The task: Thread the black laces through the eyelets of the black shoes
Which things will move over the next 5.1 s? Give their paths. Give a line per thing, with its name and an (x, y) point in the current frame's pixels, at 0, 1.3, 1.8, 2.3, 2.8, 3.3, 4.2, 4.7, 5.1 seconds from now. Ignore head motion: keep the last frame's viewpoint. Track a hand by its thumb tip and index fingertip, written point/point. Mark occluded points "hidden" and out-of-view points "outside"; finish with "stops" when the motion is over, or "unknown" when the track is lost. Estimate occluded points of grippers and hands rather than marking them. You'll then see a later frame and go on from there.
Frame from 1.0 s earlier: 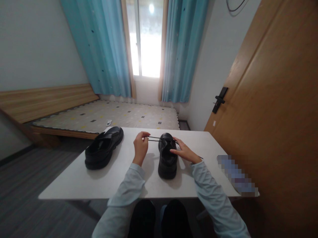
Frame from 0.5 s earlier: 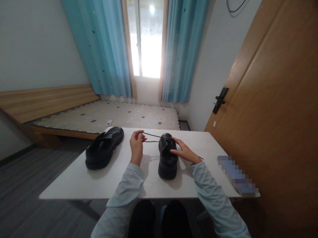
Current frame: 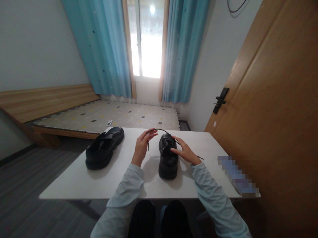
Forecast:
black shoelace: (161, 130) (187, 138) (184, 145) (178, 144) (166, 140) (166, 140) (151, 138) (157, 141) (157, 136)
left hand: (150, 134)/(154, 130) (161, 142)/(165, 138) (160, 143)/(164, 138) (161, 142)/(164, 140) (159, 138)/(157, 137) (162, 140)/(162, 140) (137, 129)/(139, 133) (160, 143)/(158, 141) (153, 135)/(154, 140)
right hand: (171, 149)/(171, 135) (200, 133)/(197, 134) (189, 135)/(188, 137) (172, 145)/(171, 138) stops

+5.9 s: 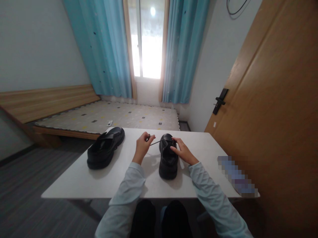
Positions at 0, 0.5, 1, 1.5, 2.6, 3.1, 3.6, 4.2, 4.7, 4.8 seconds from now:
black shoelace: (152, 141) (154, 139) (146, 135) (139, 141) (126, 141) (131, 144) (126, 149) stops
left hand: (154, 136)/(149, 140) (154, 138)/(154, 141) (140, 131)/(142, 135) (135, 130)/(134, 135) (129, 141)/(131, 142) (130, 146)/(131, 137) (159, 143)/(161, 141) (172, 155)/(174, 156) (171, 155)/(172, 156) (172, 154)/(172, 154)

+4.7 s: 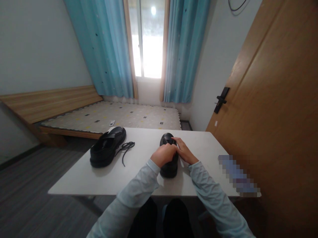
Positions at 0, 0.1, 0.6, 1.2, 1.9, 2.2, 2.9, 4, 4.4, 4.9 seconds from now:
gray insole: hidden hidden hidden hidden hidden hidden hidden (174, 141) (175, 144) (162, 125)
left hand: (171, 154)/(172, 155) (172, 153)/(172, 153) (173, 153)/(172, 153) (174, 154)/(172, 155) (172, 152)/(173, 151) (171, 151)/(174, 144) (173, 152)/(177, 148) (173, 147)/(174, 146) (166, 134)/(169, 132) (147, 106)/(148, 103)

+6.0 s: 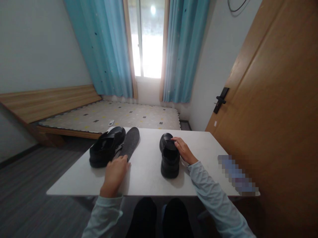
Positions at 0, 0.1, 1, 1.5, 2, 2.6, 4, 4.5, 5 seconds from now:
black leather shoe: (169, 156) (170, 156) (170, 152) (167, 150) (150, 140) (130, 143) (127, 145) (127, 145) (128, 143)
left hand: (128, 162)/(128, 161) (131, 162)/(129, 160) (177, 168)/(177, 161) (168, 163)/(172, 155) (147, 151)/(152, 145) (128, 151)/(130, 146) (157, 160)/(159, 161) (144, 150)/(145, 143) (129, 149)/(130, 142)
right hand: (175, 142)/(170, 140) (175, 142)/(170, 140) (175, 142)/(171, 139) (178, 140)/(174, 139) (177, 140)/(174, 143) (177, 141)/(174, 144) (173, 147)/(171, 149) stops

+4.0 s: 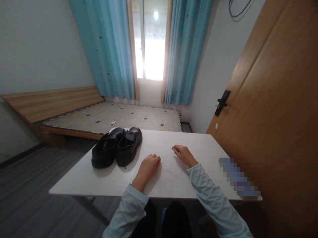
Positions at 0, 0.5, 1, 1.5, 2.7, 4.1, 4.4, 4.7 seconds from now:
black leather shoe: (129, 147) (129, 147) (130, 144) (131, 142) (172, 156) (179, 162) stops
gray insole: (132, 148) (132, 148) (132, 148) (132, 148) (132, 148) (131, 145) (133, 142) (137, 136)
left hand: (158, 161)/(160, 163) (145, 151)/(146, 144) (131, 150)/(132, 143) (131, 148)/(134, 142) (177, 167)/(179, 173) (133, 155)/(136, 148) (130, 150)/(131, 146) (132, 144)/(133, 139)
right hand: (174, 149)/(172, 151) (175, 150)/(172, 151) (175, 150)/(172, 151) (175, 149)/(173, 150) (181, 145)/(179, 146) (180, 145)/(178, 146) (181, 145)/(178, 147) (181, 143)/(179, 144)

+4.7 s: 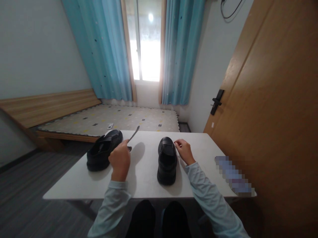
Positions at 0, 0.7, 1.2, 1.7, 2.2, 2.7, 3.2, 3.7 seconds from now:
black leather shoe: (167, 161) (167, 161) (167, 161) (167, 161) (167, 161) (173, 154) (170, 153) (170, 156)
gray insole: (131, 138) (166, 149) (167, 159) (165, 173) (168, 179) (165, 186) (157, 193) (154, 189)
left hand: (126, 146)/(127, 141) (168, 162)/(172, 156) (172, 159)/(172, 155) (166, 144)/(171, 136) (165, 142)/(168, 141) (164, 150)/(166, 154) (168, 156)/(169, 160) (165, 157)/(168, 161)
right hand: (176, 143)/(174, 144) (177, 140)/(176, 136) (177, 141)/(176, 135) (172, 145)/(171, 139) (173, 143)/(170, 141) (168, 153)/(166, 145) (167, 155)/(165, 147) (168, 151)/(167, 151)

